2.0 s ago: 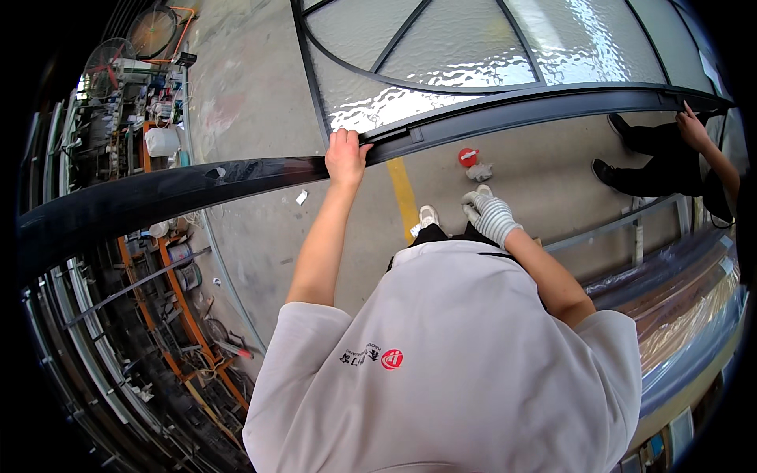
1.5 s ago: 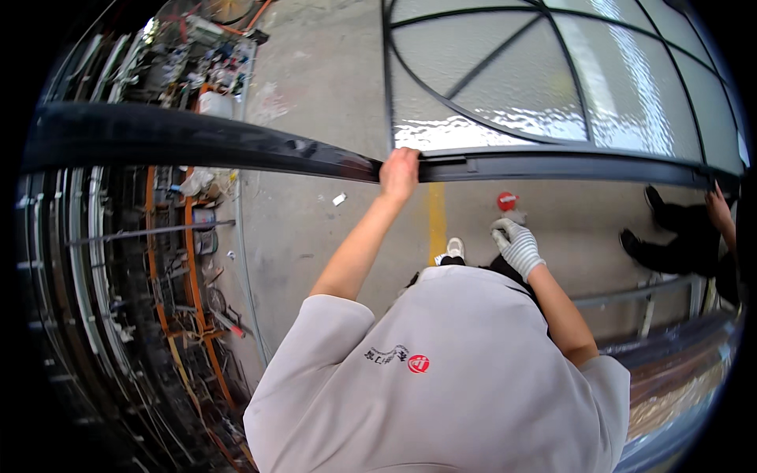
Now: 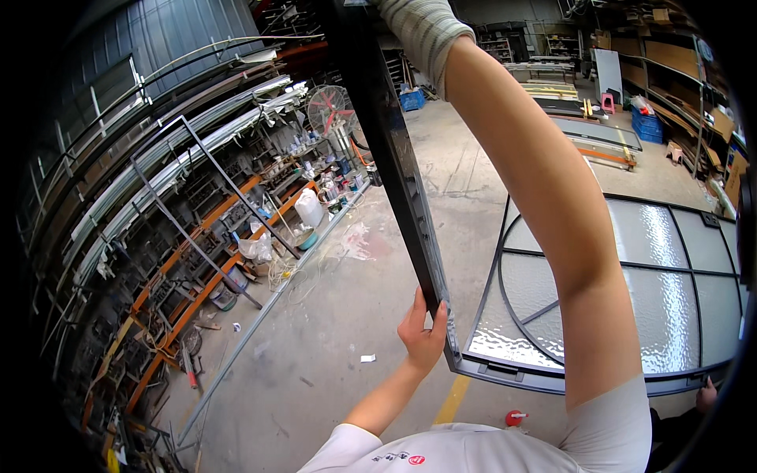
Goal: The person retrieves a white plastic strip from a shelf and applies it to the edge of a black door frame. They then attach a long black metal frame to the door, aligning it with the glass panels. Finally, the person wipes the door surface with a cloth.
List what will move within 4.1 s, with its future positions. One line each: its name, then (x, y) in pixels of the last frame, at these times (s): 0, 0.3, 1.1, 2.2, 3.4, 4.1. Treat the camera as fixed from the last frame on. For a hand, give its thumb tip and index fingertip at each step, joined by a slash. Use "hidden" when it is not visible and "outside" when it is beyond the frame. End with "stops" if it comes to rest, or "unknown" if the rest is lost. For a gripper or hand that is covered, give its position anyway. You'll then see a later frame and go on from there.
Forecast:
black metal outer door frame: (405, 201) (426, 211) (462, 209) (415, 138) (446, 276) (399, 317)
clear plastic film strip: (414, 189) (416, 56) (541, 139) (346, 98) (415, 102) (453, 324)
left hand: (441, 302)/(421, 281) (448, 288)/(430, 268) (461, 282)/(448, 251) (362, 30)/(385, 7) (368, 20)/(367, 7) (502, 269)/(509, 260)
right hand: outside (443, 79)/(440, 86) (615, 153)/(602, 153) (438, 231)/(478, 230) (440, 268)/(465, 296) (410, 300)/(433, 337)

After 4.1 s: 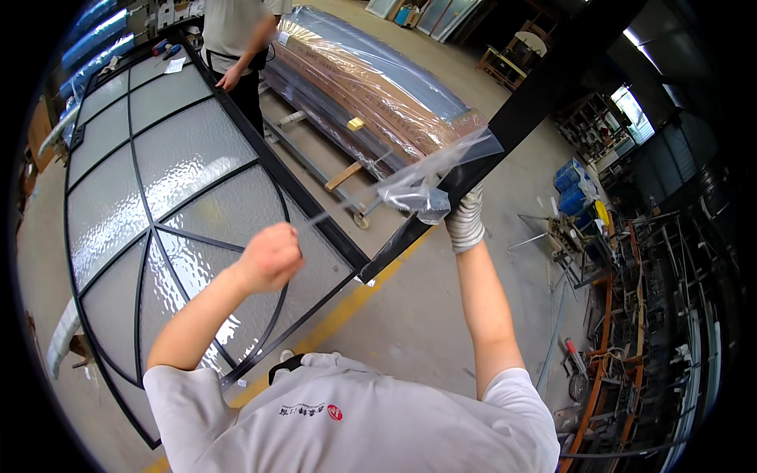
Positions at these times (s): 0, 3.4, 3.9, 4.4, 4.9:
black metal outer door frame: (485, 148) hidden (455, 158) (441, 135) (457, 137)
clear plastic film strip: (420, 183) (180, 249) (253, 472) stops
left hand: (303, 263)/(288, 263) (135, 267)/(152, 277) (253, 465)/(225, 457) (286, 456)/(263, 455) (266, 449)/(244, 439)

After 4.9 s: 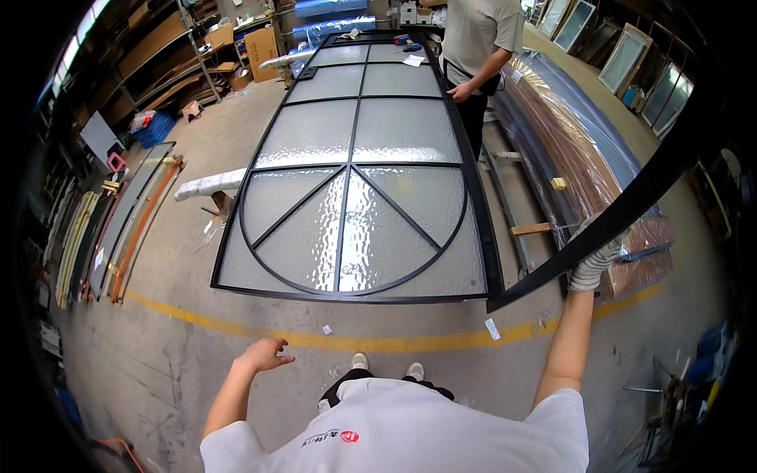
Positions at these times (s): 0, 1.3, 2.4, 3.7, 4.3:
black metal outer door frame: (627, 213) (522, 185) (544, 300) (348, 304) (531, 314)
white wiping cloth: hidden (459, 270) (459, 270) (458, 271) (498, 194)
left hand: (293, 359)/(287, 341) (615, 206)/(602, 163) (608, 230)/(607, 231) (461, 325)/(485, 320) (525, 306)/(518, 309)
right hand: (611, 227)/(602, 218) (516, 294)/(513, 279) (502, 285)/(501, 286) (458, 285)/(457, 287) (515, 199)/(507, 192)

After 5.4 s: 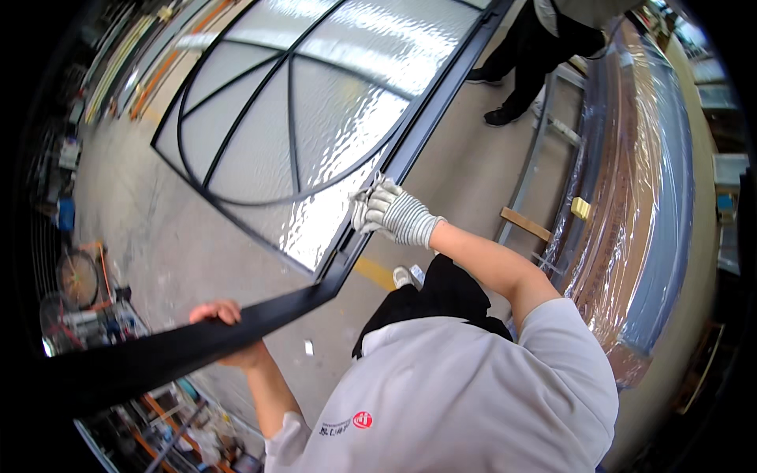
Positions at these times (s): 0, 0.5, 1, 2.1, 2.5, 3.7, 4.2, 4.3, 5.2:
black metal outer door frame: (189, 346) (275, 331) (295, 299) (164, 400) stops
white wiping cloth: (364, 207) (453, 55) (464, 37) outside outside outside outside outside outside
left hand: (203, 351)/(210, 320) (212, 380)/(208, 351) (195, 251)/(190, 253) (320, 77)/(290, 112) (408, 21)/(386, 27) (534, 13)/(513, 4) (524, 21)/(503, 9) (523, 26)/(503, 12) (520, 43)/(498, 28)
right hand: (377, 228)/(375, 221) (457, 63)/(459, 59) (469, 44)/(464, 36) outside (506, 10)/(503, 3) outside outside outside outside

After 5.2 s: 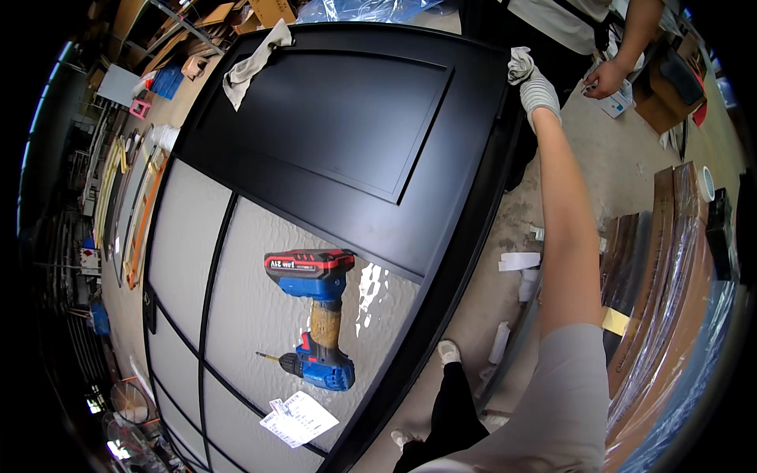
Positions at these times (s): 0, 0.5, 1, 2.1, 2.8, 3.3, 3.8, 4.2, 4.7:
white wiping cloth: (519, 65) (486, 184) (517, 363) outside outside hidden outside outside outside
right hand: (518, 61)/(522, 73) (493, 210)/(494, 206) (507, 380)/(506, 357) outside outside unknown

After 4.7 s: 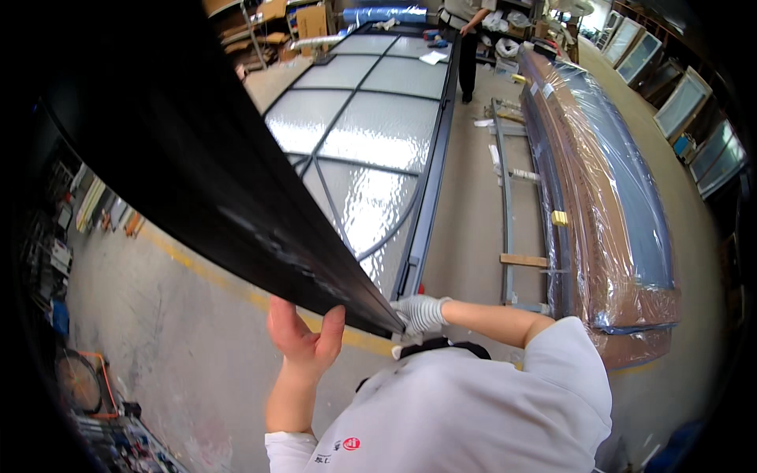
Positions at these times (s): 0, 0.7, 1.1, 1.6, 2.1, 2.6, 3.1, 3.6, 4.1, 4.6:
black metal outer door frame: (237, 213) (177, 199) (177, 209) (202, 262) (231, 279) (246, 284) (268, 302) (260, 302) (236, 287) (191, 265)
black door with textured glass panels: (355, 112) (355, 112) (355, 112) (355, 112) (355, 112) (355, 112) (331, 116) (331, 114) (308, 109) (262, 113)
white wiping cloth: (405, 315) (362, 302) (300, 302) (259, 270) (244, 253) (247, 226) stops
left hand: (335, 310)/(290, 268) (172, 214)/(166, 199) (182, 235)/(182, 231) (214, 269)/(211, 276) (239, 287)/(238, 296) (203, 273)/(213, 271) (197, 270)/(219, 263) (193, 264)/(217, 260) (182, 263)/(197, 261) (158, 241)/(166, 241)
right hand: (410, 336)/(388, 318) (355, 320)/(366, 294) (316, 304)/(329, 286) (272, 275)/(280, 265) (256, 251)/(270, 243) (334, 298)/(351, 302) (371, 342)/(374, 326) (373, 341)/(371, 324) (352, 321)/(348, 307) (272, 300)/(269, 288)

